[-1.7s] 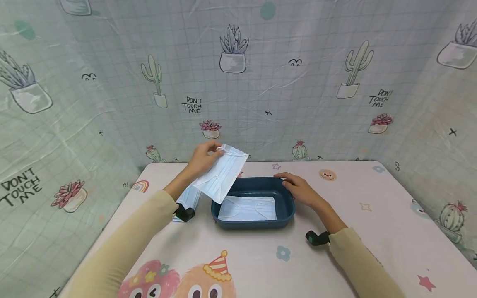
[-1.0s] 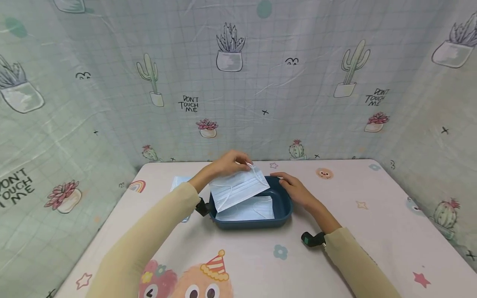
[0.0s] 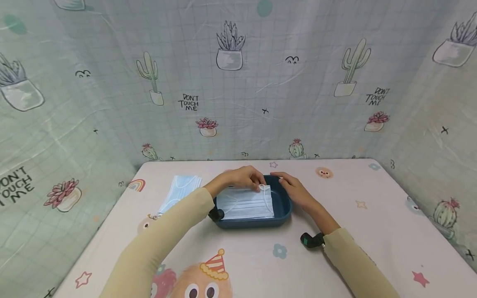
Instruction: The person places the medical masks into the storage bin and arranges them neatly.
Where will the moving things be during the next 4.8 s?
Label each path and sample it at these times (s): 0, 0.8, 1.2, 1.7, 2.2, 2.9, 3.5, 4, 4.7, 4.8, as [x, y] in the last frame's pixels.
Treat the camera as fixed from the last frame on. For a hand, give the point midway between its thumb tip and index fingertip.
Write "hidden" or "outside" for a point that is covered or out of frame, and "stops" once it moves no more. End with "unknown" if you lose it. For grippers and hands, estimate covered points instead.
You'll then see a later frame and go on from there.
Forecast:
left hand: [261, 189] [255, 193] [253, 184] [222, 170] [192, 173] [163, 187] [167, 195] stops

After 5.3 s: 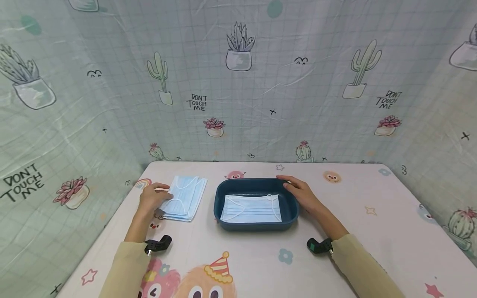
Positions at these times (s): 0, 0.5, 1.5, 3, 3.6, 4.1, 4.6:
light blue medical mask: [181, 196] [179, 196] [181, 187] [190, 178] [203, 181] [216, 183] [239, 189]
left hand: [167, 193] [169, 193] [170, 183] [179, 172] [192, 174] [207, 176] [230, 179]

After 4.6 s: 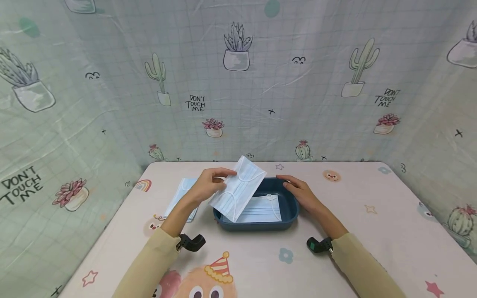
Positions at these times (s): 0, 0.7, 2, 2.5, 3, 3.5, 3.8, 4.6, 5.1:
light blue medical mask: [238, 189] [249, 198] [251, 207] stops
left hand: [228, 180] [245, 186] [250, 192] [239, 178] [192, 177] [173, 188] [172, 195] [170, 197] [168, 196]

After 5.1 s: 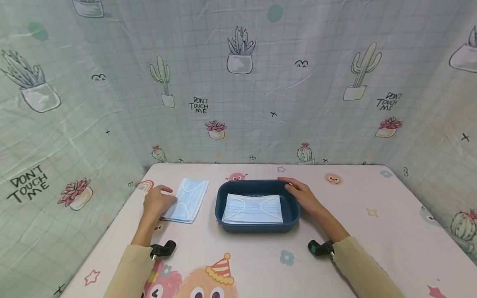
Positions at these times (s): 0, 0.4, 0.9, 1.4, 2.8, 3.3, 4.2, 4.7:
light blue medical mask: [187, 199] [185, 200] [184, 200] [181, 196] [197, 180] [203, 177] [238, 187] [251, 198]
left hand: [170, 197] [171, 199] [172, 197] [171, 192] [185, 176] [189, 174] [228, 178] [246, 186]

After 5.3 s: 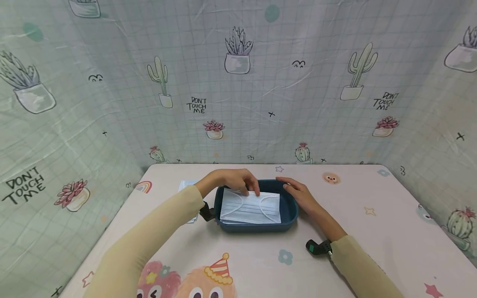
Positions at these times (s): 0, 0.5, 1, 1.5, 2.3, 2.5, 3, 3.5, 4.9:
light blue medical mask: [186, 185] [186, 185] [186, 185] [186, 185] [186, 185] [186, 185] [186, 185] [186, 185] [178, 202]
left hand: [251, 196] [249, 197] [251, 197] [247, 185] [197, 170] [186, 173] [176, 184] [174, 193] [171, 198]

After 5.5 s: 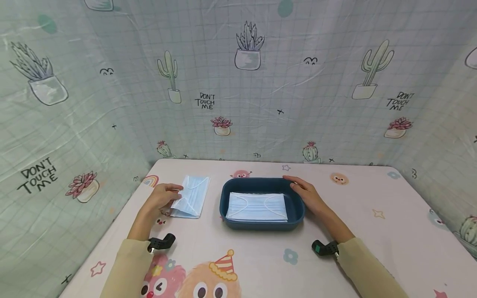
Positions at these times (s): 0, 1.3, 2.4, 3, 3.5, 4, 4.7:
light blue medical mask: [189, 195] [189, 189] [191, 182] [200, 179] [209, 180] [216, 181] [231, 182]
left hand: [179, 193] [177, 189] [179, 180] [186, 178] [195, 178] [202, 178] [211, 177]

